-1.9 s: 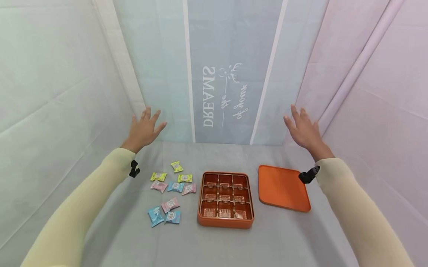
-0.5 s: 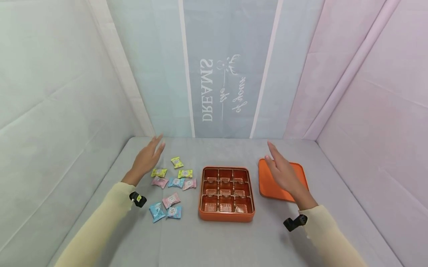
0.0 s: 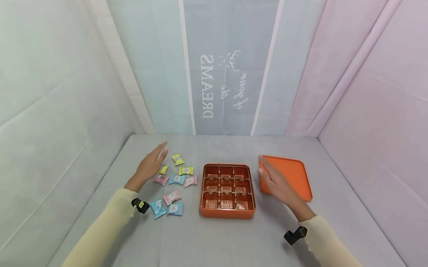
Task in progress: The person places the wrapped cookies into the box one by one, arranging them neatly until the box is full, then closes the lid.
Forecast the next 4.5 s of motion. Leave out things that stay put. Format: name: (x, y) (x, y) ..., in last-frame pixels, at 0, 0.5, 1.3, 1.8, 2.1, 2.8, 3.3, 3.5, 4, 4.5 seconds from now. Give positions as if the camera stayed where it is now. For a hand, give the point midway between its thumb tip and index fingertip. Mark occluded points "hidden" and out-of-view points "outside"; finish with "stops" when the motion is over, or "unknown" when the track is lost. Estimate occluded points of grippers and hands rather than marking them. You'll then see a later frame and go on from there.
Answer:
yellow wrapped cookie: (178, 159) (178, 159) (178, 159) (179, 161) (178, 162) (179, 163) (180, 162) (183, 161) (191, 160) (200, 165)
left hand: (168, 147) (170, 155) (178, 160) (179, 163) (180, 165) (180, 165) (181, 165) (184, 164) (192, 164) (200, 168)
right hand: (263, 163) (254, 178) (253, 182) stops

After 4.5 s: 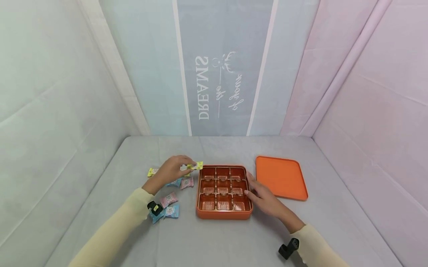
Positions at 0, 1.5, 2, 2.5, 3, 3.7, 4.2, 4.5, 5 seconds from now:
yellow wrapped cookie: (196, 166) (208, 173) (209, 174) stops
left hand: (197, 169) (209, 177) (210, 177) (210, 177) (210, 178) (203, 174) (197, 172) (193, 172) (188, 172)

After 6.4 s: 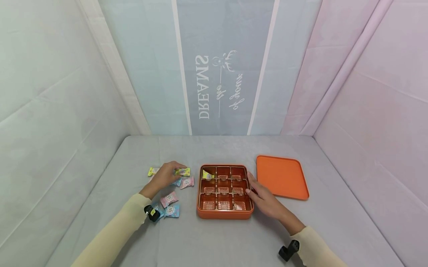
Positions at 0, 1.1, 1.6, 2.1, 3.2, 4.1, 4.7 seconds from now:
yellow wrapped cookie: (183, 172) (183, 172) (184, 169) (185, 167) (191, 166) (196, 168) (201, 169)
left hand: (186, 174) (186, 175) (186, 171) (189, 169) (195, 168) (199, 170) (204, 171)

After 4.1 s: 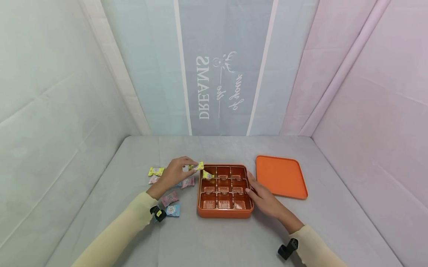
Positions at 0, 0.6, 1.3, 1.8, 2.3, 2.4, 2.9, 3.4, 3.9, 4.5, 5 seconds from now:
yellow wrapped cookie: (197, 167) (202, 168) (209, 169) (214, 170) (217, 171) (218, 171) (220, 170) (223, 171) (224, 172) stops
left hand: (200, 169) (205, 170) (212, 172) (218, 172) (222, 174) (222, 174) (225, 173) (227, 174) stops

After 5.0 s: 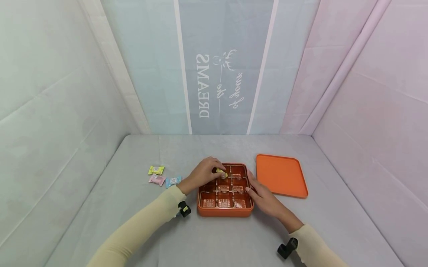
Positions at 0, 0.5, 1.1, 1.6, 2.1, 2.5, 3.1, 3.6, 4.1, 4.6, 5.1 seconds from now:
left hand: (228, 173) (221, 171) (210, 171) (203, 171) (198, 170) (195, 174) (194, 180) (193, 182) (191, 183) (193, 180) (193, 175)

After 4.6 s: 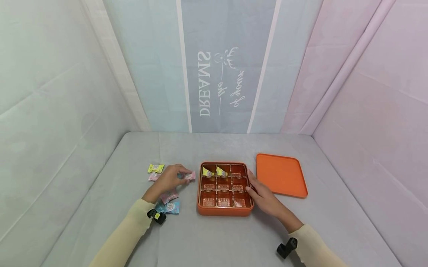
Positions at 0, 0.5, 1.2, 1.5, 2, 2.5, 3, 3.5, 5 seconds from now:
pink wrapped cookie: (190, 176) (190, 171) (193, 169) (197, 169) (204, 173) (208, 176) (210, 179) (210, 180) (209, 183)
left hand: (193, 179) (193, 173) (196, 171) (198, 172) (204, 176) (209, 180) (211, 183) (210, 185) (213, 188)

